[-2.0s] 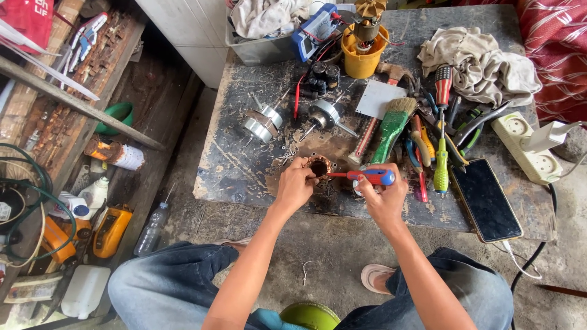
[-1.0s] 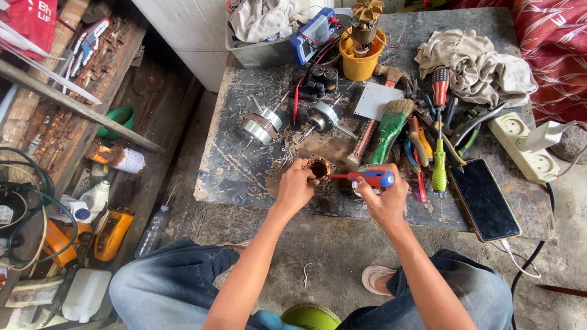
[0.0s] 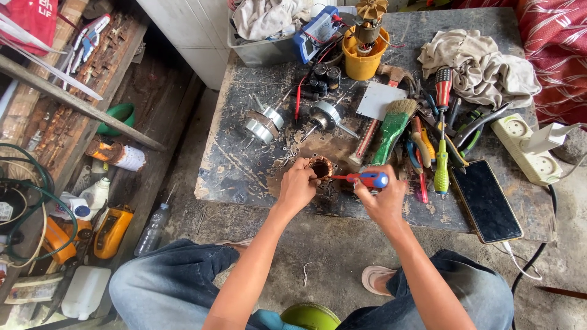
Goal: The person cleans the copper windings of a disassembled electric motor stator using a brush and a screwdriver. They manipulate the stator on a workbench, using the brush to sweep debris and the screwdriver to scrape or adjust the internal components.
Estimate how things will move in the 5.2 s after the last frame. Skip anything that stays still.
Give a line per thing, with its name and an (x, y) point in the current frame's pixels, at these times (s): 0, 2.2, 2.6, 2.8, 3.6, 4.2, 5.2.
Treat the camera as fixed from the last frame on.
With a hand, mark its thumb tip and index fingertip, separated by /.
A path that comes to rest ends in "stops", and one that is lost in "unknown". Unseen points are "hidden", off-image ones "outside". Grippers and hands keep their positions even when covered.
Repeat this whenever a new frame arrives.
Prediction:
copper-wound motor stator: (320, 169) (319, 164) (317, 170) (323, 166) (323, 155) stops
red and blue screwdriver: (363, 179) (367, 159) (367, 164) (363, 164) (360, 162) stops
left hand: (318, 184)/(315, 181) (379, 301)/(381, 296) (329, 184)/(308, 168) (338, 172)/(310, 157) (332, 168)/(320, 142) (319, 170)/(318, 141) (319, 167)/(317, 146)
right hand: (360, 177)/(369, 171) (362, 161)/(369, 154) (365, 160)/(370, 156) (359, 165)/(367, 157) stops

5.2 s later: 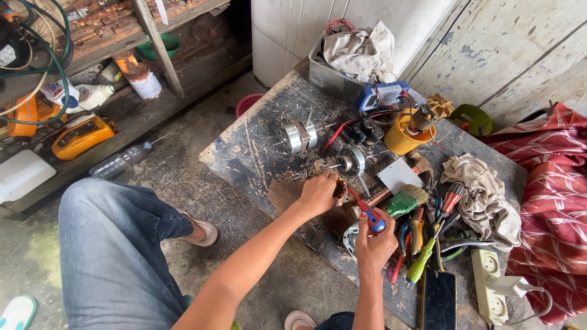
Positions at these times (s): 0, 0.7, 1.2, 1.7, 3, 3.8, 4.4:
red and blue screwdriver: (367, 211) (361, 208) (357, 209) (356, 205) (372, 210) (369, 208) (365, 208)
left hand: (325, 196)/(333, 178) (325, 196)/(333, 177) (347, 202)/(331, 181) (339, 191)/(332, 184) (343, 199)/(330, 175) (334, 202)/(337, 178) (325, 201)/(336, 178)
right hand: (364, 215)/(376, 211) (358, 214)/(369, 209) (354, 213)/(366, 207) (351, 211)/(364, 205) (370, 214)/(380, 210) (364, 212)/(376, 208) (364, 213)/(373, 209)

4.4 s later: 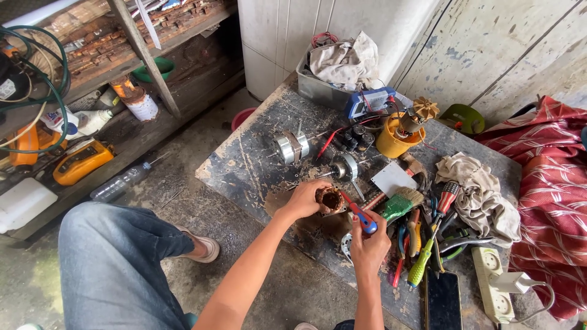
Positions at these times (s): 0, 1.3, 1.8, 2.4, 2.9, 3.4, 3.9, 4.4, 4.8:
right hand: (358, 218)/(367, 214) (372, 219)/(375, 217) (370, 218)/(373, 215) (366, 219)/(371, 214) stops

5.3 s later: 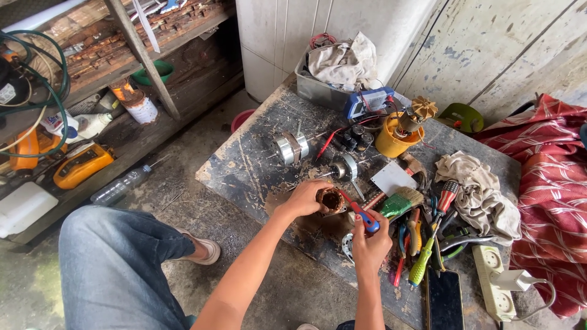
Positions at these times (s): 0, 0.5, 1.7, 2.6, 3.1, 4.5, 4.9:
red and blue screwdriver: (361, 213) (372, 218) (371, 222) (354, 218) stops
left hand: (321, 208)/(332, 186) (338, 218)/(331, 184) (327, 209)/(336, 189) (310, 213)/(328, 183) (323, 212)/(325, 185) (316, 212)/(333, 187) (315, 211)/(331, 191)
right hand: (360, 218)/(369, 212) (371, 223)/(380, 219) (373, 227)/(381, 222) (355, 222)/(363, 217) stops

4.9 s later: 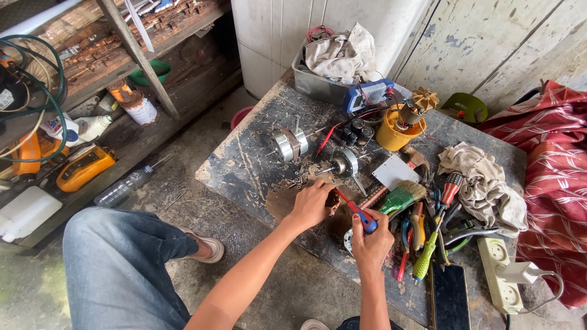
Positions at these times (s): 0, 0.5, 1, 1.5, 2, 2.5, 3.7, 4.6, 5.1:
red and blue screwdriver: (358, 212) (354, 215) (358, 212) (365, 212) (357, 212) (369, 217) (371, 220) (363, 225) (340, 212)
right hand: (359, 216)/(367, 212) (357, 219)/(364, 214) (361, 217)/(369, 213) (370, 216)/(372, 215) (358, 218)/(362, 212) (372, 224)/(375, 217) (376, 220)/(378, 225) (357, 232)/(364, 227) (335, 226)/(348, 217)

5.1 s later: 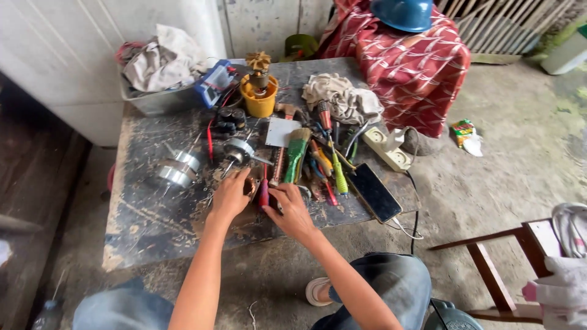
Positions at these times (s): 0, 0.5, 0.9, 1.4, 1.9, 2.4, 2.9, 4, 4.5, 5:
red and blue screwdriver: (264, 191) (264, 192) (264, 192) (264, 192) (264, 192) (264, 192) (264, 192) (264, 192) (266, 184) (285, 173)
right hand: (266, 205)/(270, 190) (357, 198)/(383, 182) (358, 197)/(383, 184) (321, 192)/(330, 177) (276, 198)/(281, 183) (276, 196)/(285, 184) (277, 200)/(282, 190) (304, 177)/(295, 169) (259, 216)/(259, 197) (281, 186)/(283, 173)

